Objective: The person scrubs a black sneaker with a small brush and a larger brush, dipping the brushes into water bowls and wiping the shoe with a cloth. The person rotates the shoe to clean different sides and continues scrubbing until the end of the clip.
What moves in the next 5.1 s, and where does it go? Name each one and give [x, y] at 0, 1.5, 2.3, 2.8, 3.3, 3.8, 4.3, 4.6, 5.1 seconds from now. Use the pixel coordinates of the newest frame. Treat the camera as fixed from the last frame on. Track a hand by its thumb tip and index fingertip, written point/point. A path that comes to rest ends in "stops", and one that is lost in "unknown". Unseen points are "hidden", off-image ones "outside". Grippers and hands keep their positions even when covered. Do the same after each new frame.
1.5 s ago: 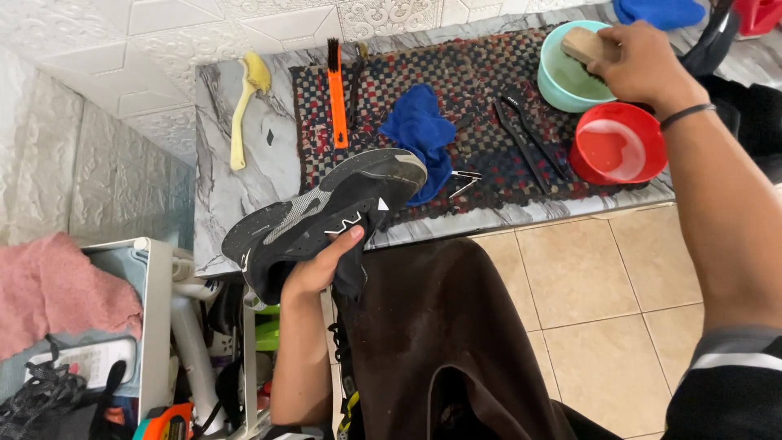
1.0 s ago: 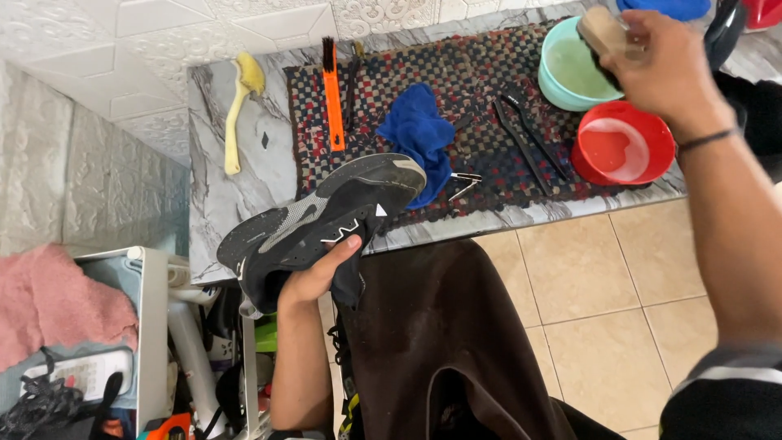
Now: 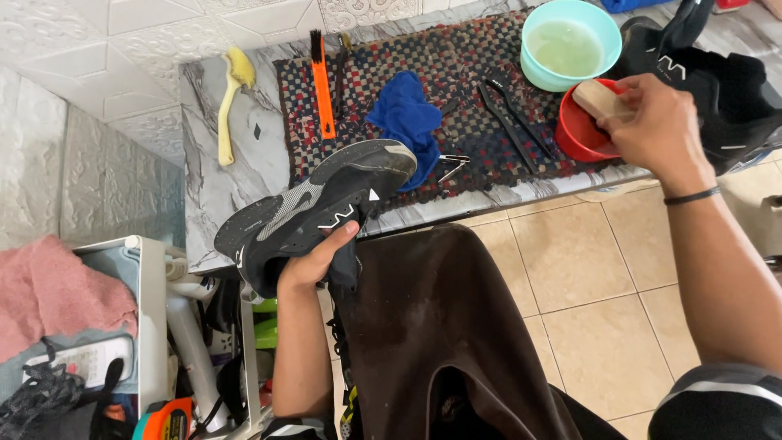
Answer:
black sneaker with grey sole: [315, 213] [347, 218] [361, 220] [366, 237] [365, 224] [396, 221] [380, 199] [385, 202] [385, 208]
wooden block brush: [601, 103] [651, 72] [429, 178] [476, 148] [433, 229] [483, 157] [418, 222] [430, 202] [441, 207]
left hand: [351, 222]/[347, 200] [417, 237]/[394, 195] [442, 255]/[416, 239] [460, 270]/[424, 262] [455, 274]/[430, 237] [381, 264]/[405, 238] [399, 252]/[397, 234] [364, 253]/[401, 222] [318, 231]/[378, 198]
right hand: [602, 125]/[619, 89] [633, 104]/[671, 67] [400, 203]/[421, 161] [449, 171]/[476, 124] [419, 265]/[429, 209] [443, 191]/[477, 155] [399, 248]/[406, 219] [405, 232]/[412, 203] [421, 248]/[431, 218]

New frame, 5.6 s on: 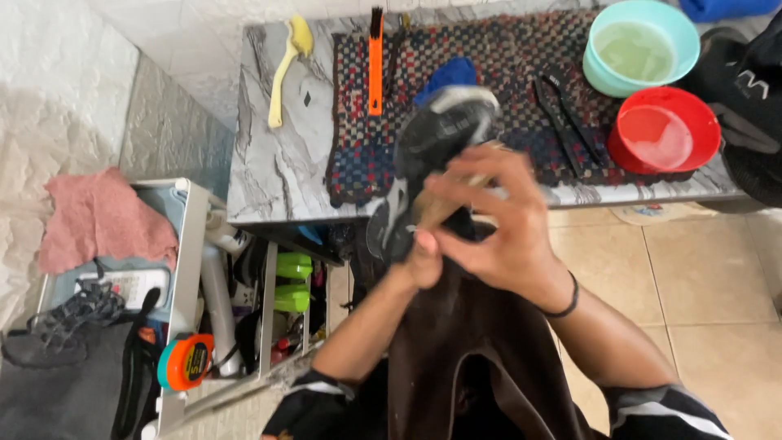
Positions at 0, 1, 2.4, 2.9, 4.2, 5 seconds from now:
black sneaker with grey sole: [422, 169] [414, 180] [416, 186] [354, 210] [347, 213] [395, 199]
wooden block brush: [450, 198] [474, 184] [494, 171] [470, 128] [498, 122] [498, 122]
pink cloth: [104, 222] [104, 222] [104, 222] [104, 222] [421, 165] [411, 105]
left hand: [391, 222]/[429, 204] [411, 259]/[454, 195] [309, 198]/[407, 173] [287, 233]/[353, 197] [287, 222]/[353, 188] [354, 215]/[431, 185]
right hand: [433, 207]/[437, 196] [445, 206]/[461, 172] [463, 232]/[498, 160] [449, 142]/[460, 103] [451, 226]/[403, 213] [424, 112]/[383, 105]

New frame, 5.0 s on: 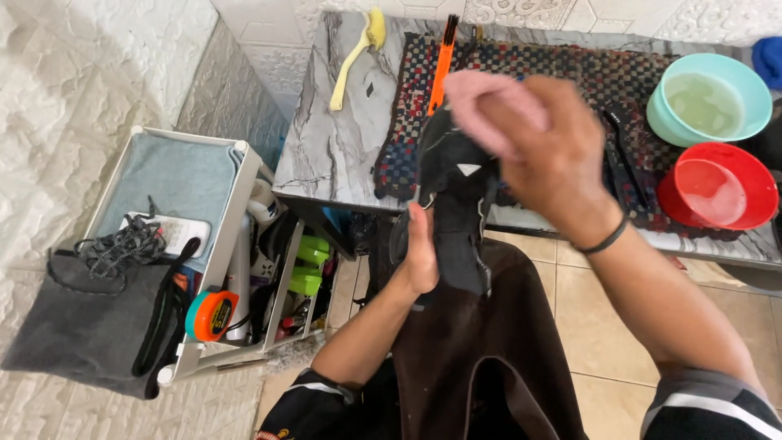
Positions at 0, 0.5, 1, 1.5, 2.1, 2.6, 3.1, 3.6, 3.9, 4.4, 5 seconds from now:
black sneaker with grey sole: [452, 196] [424, 190] [431, 194] [428, 207] [388, 206] [390, 198] [379, 198] [380, 196] [383, 183] [436, 150] [444, 151]
pink cloth: [491, 108] [470, 145] [487, 101] [551, 115] [406, 120] [388, 133] stops
black toothbrush: [610, 165] [610, 165] [610, 165] [610, 165] [610, 165] [610, 165] [610, 165] [618, 112] [757, 138] [697, 155] [642, 113]
left hand: [411, 203]/[488, 190] [364, 217]/[440, 184] [361, 227]/[423, 192] [354, 242]/[417, 209] [409, 222]/[401, 193] [426, 206]/[422, 190] [457, 208]/[431, 205] [459, 205]/[432, 207] [464, 229]/[443, 159] [496, 202]/[483, 186] [514, 206]/[514, 182]
right hand: [508, 115]/[471, 101] [503, 167]/[464, 127] [495, 130]/[499, 104] [552, 113]/[531, 90] [432, 145]/[431, 109] [573, 139]/[574, 113] [606, 167]/[596, 158] [615, 141]/[611, 129] [761, 173]/[742, 145] [696, 163]/[707, 176] [558, 153]/[593, 181]

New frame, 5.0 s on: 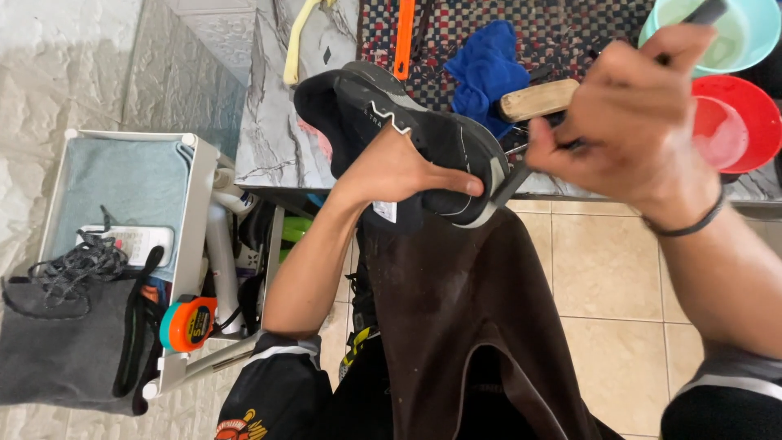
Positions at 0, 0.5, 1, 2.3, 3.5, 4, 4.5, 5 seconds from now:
black sneaker with grey sole: [403, 134] [405, 133] [401, 133] [384, 140] [402, 143] [397, 142] stops
black toothbrush: [599, 116] hidden [580, 136] [702, 66] [622, 160] [563, 160] [577, 145] [599, 117]
left hand: [486, 189]/[485, 161] [488, 179]/[474, 166] [484, 176]/[480, 153] [460, 182]/[454, 165] [488, 162]/[436, 148] [484, 166]/[463, 147] [482, 168]/[446, 150] [484, 166]/[439, 149]
right hand: [533, 120]/[575, 148] [536, 121]/[579, 157] [529, 142]/[581, 162] [717, 53]/[726, 60] [549, 120]/[580, 147] [533, 118]/[562, 146] [526, 115]/[556, 147] [521, 113]/[562, 143]

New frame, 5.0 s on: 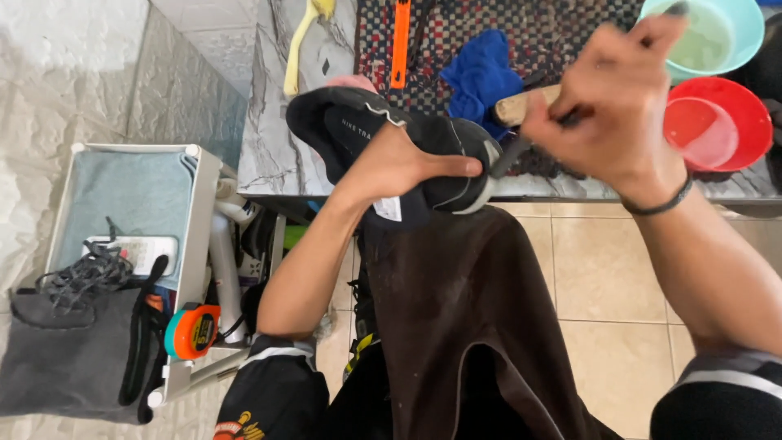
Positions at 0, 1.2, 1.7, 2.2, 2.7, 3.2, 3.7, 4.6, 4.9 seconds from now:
black sneaker with grey sole: [393, 144] [393, 148] [398, 145] [383, 147] [381, 146] [412, 157] [421, 160] [436, 152] [433, 155]
black toothbrush: [574, 108] [536, 174] [594, 113] [616, 91] [750, 133] [653, 109] [524, 123] [536, 130] [498, 190]
left hand: [479, 166]/[436, 152] [470, 165]/[452, 152] [477, 179]/[451, 168] [458, 202]/[451, 168] [449, 218]/[438, 182] [395, 207]/[420, 142] [418, 185]/[437, 133] [443, 170]/[445, 126] [446, 169]/[448, 129]
right hand: [514, 115]/[555, 142] [525, 130]/[554, 146] [555, 93]/[581, 121] [601, 54]/[622, 86] [741, 143]/[741, 144] [649, 80]/[666, 101] [484, 98]/[505, 142] [485, 104]/[524, 151] [459, 140]/[507, 189]

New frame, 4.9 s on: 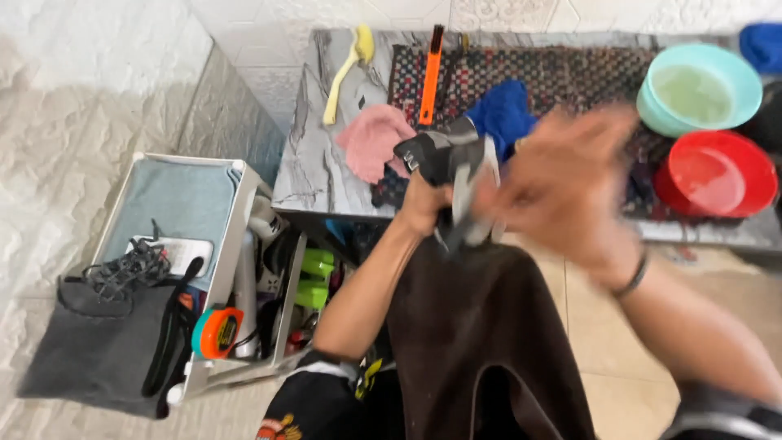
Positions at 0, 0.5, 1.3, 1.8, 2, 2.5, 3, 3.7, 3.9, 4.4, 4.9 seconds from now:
black sneaker with grey sole: [455, 174] [442, 175] [378, 159] [375, 144] [384, 154] [412, 150] [445, 155] [436, 147] stops
black toothbrush: [519, 198] [550, 99] [567, 55] [511, 215] [531, 209] [711, 54] [629, 147] [573, 148] [554, 165] [563, 165] [564, 163]
blue cloth: [502, 115] [502, 115] [507, 105] [467, 182] [466, 194] [534, 95] stops
left hand: [466, 186]/[469, 151] [440, 196]/[453, 157] [443, 177]/[391, 123] [457, 151]/[405, 118] [457, 158]/[444, 138] [475, 207]/[460, 177] [502, 202]/[491, 166] [493, 192]/[486, 154] [494, 198]/[487, 168] [482, 184]/[472, 161] [484, 179]/[471, 152]
right hand: [486, 152]/[527, 197] [522, 87]/[532, 98] [530, 74]/[528, 74] [468, 181]/[476, 157] [475, 158]/[492, 152] [706, 54]/[699, 52] [562, 139]/[602, 165] [532, 139]/[553, 167] [525, 143]/[547, 174] [530, 141]/[554, 178] [550, 133]/[566, 169]

